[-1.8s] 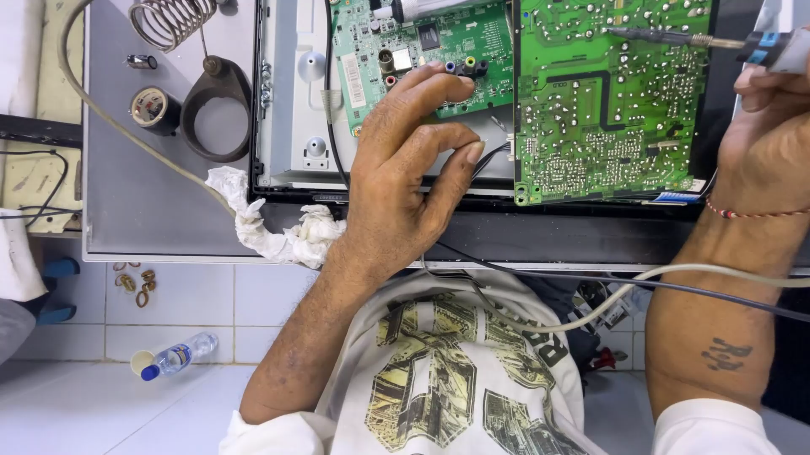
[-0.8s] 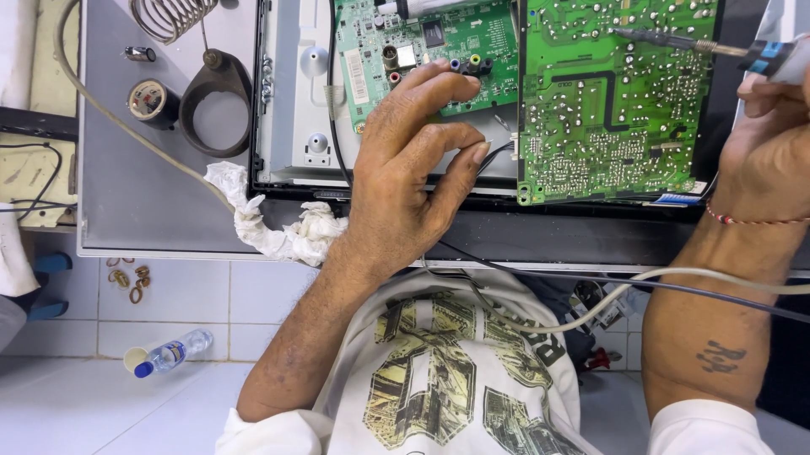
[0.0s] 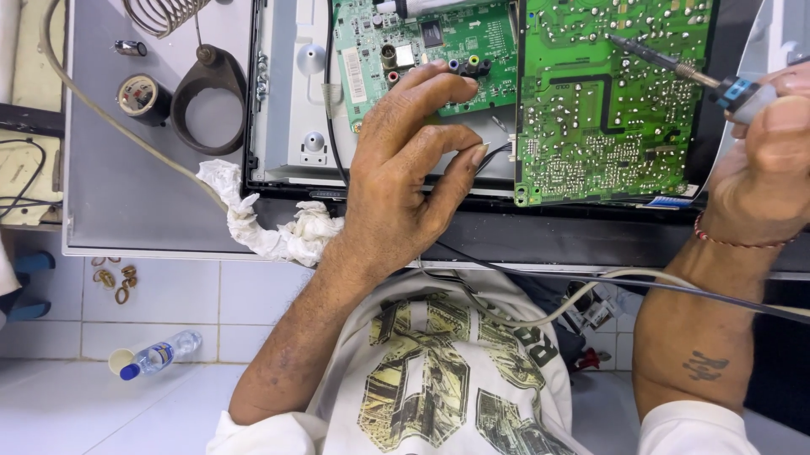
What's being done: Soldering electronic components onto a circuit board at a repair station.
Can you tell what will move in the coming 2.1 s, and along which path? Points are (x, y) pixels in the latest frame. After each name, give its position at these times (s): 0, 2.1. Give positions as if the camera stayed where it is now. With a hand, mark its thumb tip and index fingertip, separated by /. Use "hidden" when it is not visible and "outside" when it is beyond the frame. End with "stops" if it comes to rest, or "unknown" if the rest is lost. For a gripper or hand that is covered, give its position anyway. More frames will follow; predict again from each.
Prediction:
soldering iron with blue and grey handle: (730, 94) (765, 145)
left hand: (478, 148)/(477, 144) (460, 150)/(462, 144)
right hand: (768, 109)/(778, 88) (807, 209)/(764, 181)

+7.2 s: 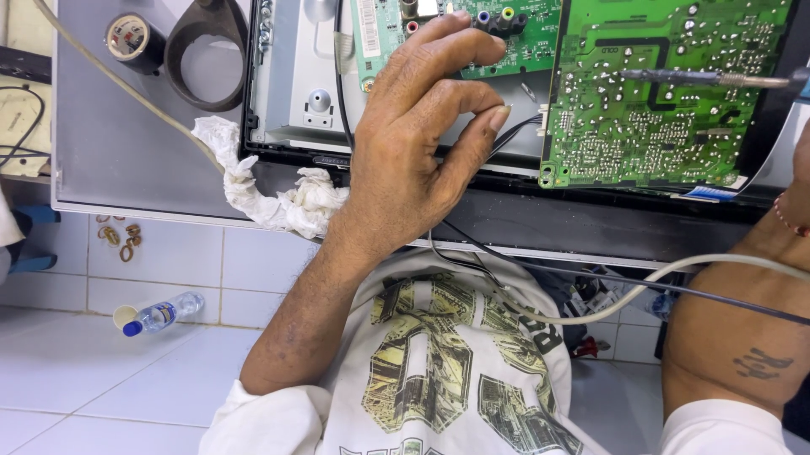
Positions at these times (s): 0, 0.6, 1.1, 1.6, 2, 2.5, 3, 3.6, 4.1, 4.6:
soldering iron with blue and grey handle: hidden hidden hidden (762, 165) (763, 161) (746, 163) (745, 160) (758, 153) (774, 159) (739, 161)
left hand: (498, 111)/(497, 108) (495, 113)/(496, 109) (489, 121)/(494, 115) (483, 121)/(487, 118) (483, 119)/(484, 118) (481, 117)/(484, 119) (483, 120)/(487, 117) (482, 119)/(485, 118) (489, 119)/(488, 119) (528, 117)/(528, 110)

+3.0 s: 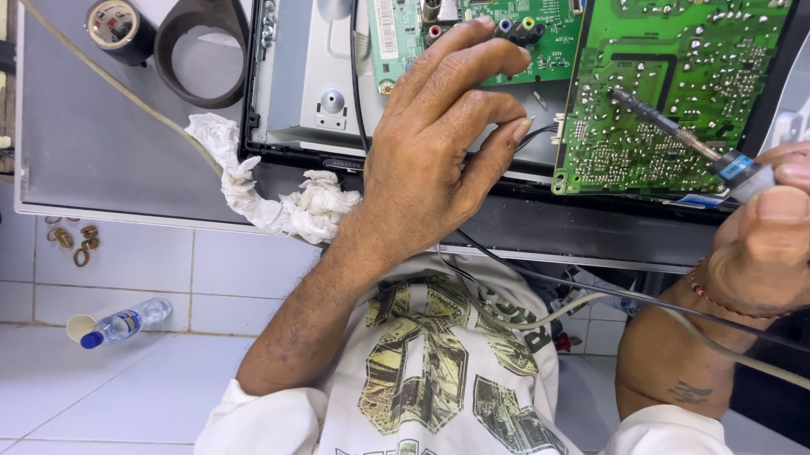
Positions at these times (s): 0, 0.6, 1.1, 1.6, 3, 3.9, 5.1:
soldering iron with blue and grey handle: (728, 167) (747, 161) (761, 167) (734, 168) (722, 158) (724, 164) (783, 146)
left hand: (521, 123)/(519, 120) (522, 122)/(519, 121) (528, 122)/(521, 122) (562, 122)/(557, 114) (582, 109)/(575, 100) (601, 108)/(597, 97) (591, 123)/(580, 118)
right hand: outside/(780, 188) (802, 187)/(786, 166) outside/(791, 170) (781, 192)/(763, 207) (764, 178)/(739, 198) (763, 191)/(756, 182) outside/(773, 166)

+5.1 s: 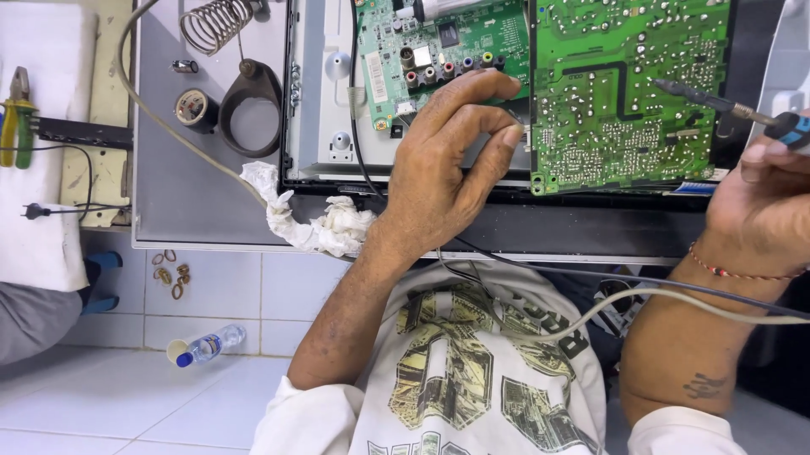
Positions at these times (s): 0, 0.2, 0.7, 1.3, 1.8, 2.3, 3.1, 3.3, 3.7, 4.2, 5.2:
soldering iron with blue and grey handle: (785, 128) outside outside (791, 162) (785, 175) (784, 176) (799, 169) (805, 167) (809, 166) outside outside
left hand: (511, 135)/(513, 132) (511, 133)/(514, 132) (531, 134)/(531, 133) (544, 130)/(539, 131) (538, 134)/(533, 132) (535, 134)/(532, 138) (525, 134)/(525, 138) (524, 135)/(526, 138) (521, 136)/(523, 139) stops
right hand: outside/(780, 148) outside/(797, 178) outside outside outside outside outside outside outside outside outside

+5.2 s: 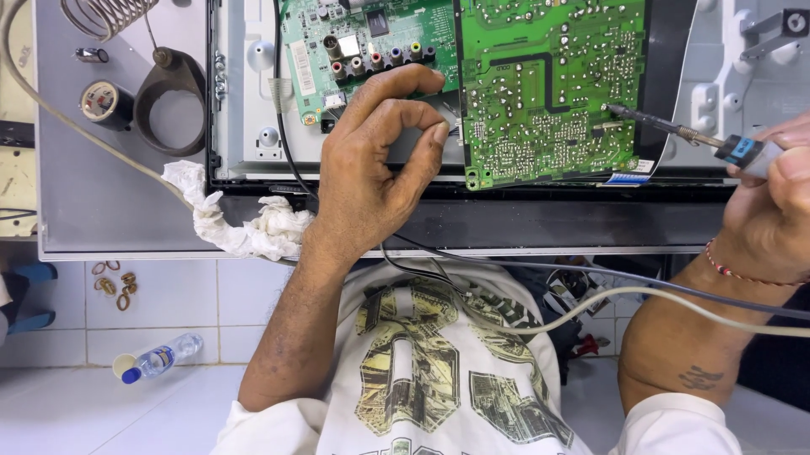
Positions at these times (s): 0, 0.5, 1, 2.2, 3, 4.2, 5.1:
right hand: (777, 171)/(773, 159) (779, 172)/(774, 156) (787, 172)/(782, 167) (789, 166)/(782, 155) stops

